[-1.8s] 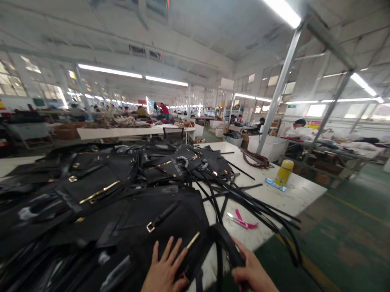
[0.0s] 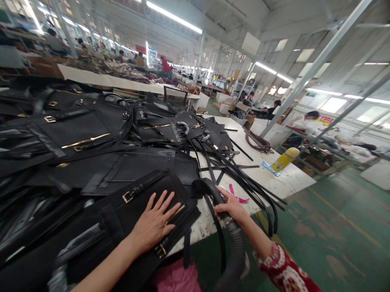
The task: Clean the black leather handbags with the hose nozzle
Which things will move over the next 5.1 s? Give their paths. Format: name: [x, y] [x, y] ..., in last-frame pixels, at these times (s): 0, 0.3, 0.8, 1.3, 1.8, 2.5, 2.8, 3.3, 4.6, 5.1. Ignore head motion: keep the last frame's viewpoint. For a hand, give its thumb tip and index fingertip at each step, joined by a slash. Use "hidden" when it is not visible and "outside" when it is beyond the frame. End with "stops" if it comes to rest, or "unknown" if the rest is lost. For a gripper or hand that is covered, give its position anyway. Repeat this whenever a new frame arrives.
black vacuum hose nozzle: [211, 189] [213, 218] [193, 195] [174, 167] [161, 175] [166, 175] [193, 179] [215, 193] [209, 177] [195, 191]
black leather handbag panel with gold hardware: [116, 227] [115, 227] [110, 233] [105, 239] [79, 261] [103, 264] [108, 257] outside [96, 211] [94, 210]
right hand: [216, 208]/[213, 186] [230, 250]/[217, 210] [199, 221]/[194, 190] [177, 191]/[177, 165] [163, 193]/[164, 170] [165, 192]/[172, 169] [190, 200]/[199, 177] [212, 219]/[223, 190] [208, 194]/[212, 175] [205, 212]/[197, 186]

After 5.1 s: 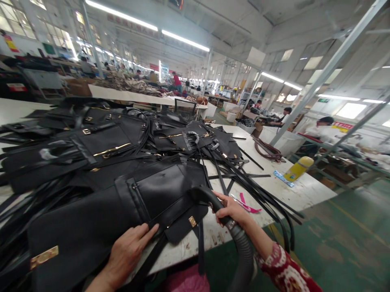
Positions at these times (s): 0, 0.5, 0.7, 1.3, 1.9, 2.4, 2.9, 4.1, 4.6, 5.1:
black vacuum hose nozzle: [208, 195] [213, 178] [210, 199] [185, 172] [196, 171] [157, 176] [106, 190] hidden [118, 202] [141, 218]
black leather handbag panel with gold hardware: [128, 207] [128, 207] [129, 209] [121, 221] [121, 221] [120, 227] [118, 234] [116, 222] [121, 228] [134, 226]
left hand: [143, 237]/[158, 227] [142, 238]/[157, 227] [141, 239]/[155, 228] [136, 257]/[149, 246] [131, 258]/[147, 248] [136, 261]/[147, 252] [135, 262]/[142, 257] [111, 220]/[111, 210] [121, 220]/[113, 218] [99, 207]/[97, 218]
right hand: [218, 216]/[210, 192] [214, 195]/[216, 175] [217, 221]/[213, 194] [182, 180]/[184, 167] [198, 188]/[200, 168] [158, 197]/[161, 169] [105, 208]/[106, 182] unknown

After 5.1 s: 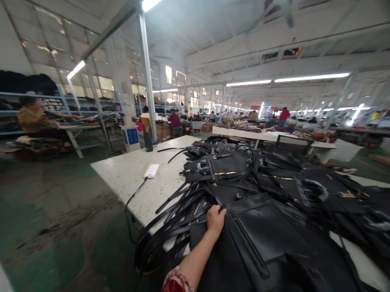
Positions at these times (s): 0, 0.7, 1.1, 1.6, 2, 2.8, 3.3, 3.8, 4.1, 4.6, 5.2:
black vacuum hose nozzle: [263, 247] outside [281, 283] [275, 279] [272, 273] outside outside outside outside outside outside
black leather handbag panel with gold hardware: [244, 247] [242, 236] [241, 233] [241, 232] [239, 231] [246, 236] [242, 236] [242, 235] [241, 233] [239, 233] [239, 237]
left hand: [223, 209]/[221, 216] [230, 208]/[225, 212] [229, 208]/[225, 212] [230, 208]/[225, 212] [227, 205]/[225, 213] [259, 291]/[259, 285] [259, 284]/[258, 278] [256, 283]/[259, 281] [248, 274]/[253, 278] [257, 279]/[258, 277] [260, 284]/[260, 282]

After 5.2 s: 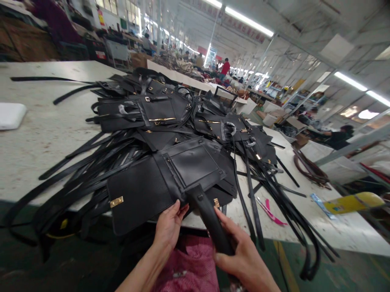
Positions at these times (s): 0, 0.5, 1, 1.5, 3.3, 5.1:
black vacuum hose nozzle: [207, 213] [202, 209] [195, 216] [204, 195] [238, 194] hidden
black leather handbag panel with gold hardware: [166, 175] [165, 174] [164, 179] [163, 179] [163, 179] [180, 161]
left hand: [181, 200]/[181, 199] [176, 197]/[172, 192] [174, 199]/[174, 197] [173, 198]/[169, 192] [179, 196]/[175, 191] [182, 189]/[193, 173]
right hand: [217, 258]/[209, 209] [213, 252]/[206, 205] [205, 259]/[199, 207] [206, 232]/[208, 191] [239, 217]/[243, 193] unknown

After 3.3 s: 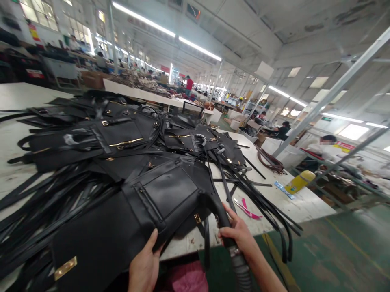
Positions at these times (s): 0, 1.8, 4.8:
black leather handbag panel with gold hardware: [135, 215] [152, 188] [189, 194]
left hand: [157, 230]/[151, 225] [159, 220]/[168, 197] [196, 172]/[193, 176]

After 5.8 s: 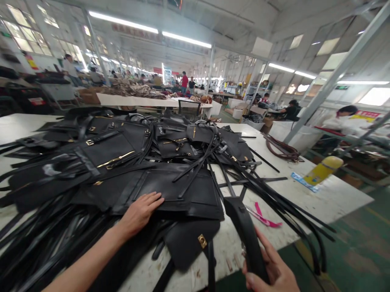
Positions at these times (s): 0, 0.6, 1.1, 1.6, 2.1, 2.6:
black vacuum hose nozzle: hidden [223, 277] [225, 247] [218, 283] [210, 198] [218, 211]
black leather handbag panel with gold hardware: [135, 188] [131, 224] [134, 225] [131, 228] [132, 225] [128, 226]
left hand: [153, 208]/[165, 202] [171, 256]/[185, 248] [181, 260]/[189, 259] [186, 260]/[187, 268] [184, 260]/[188, 266] [184, 260]/[189, 264]

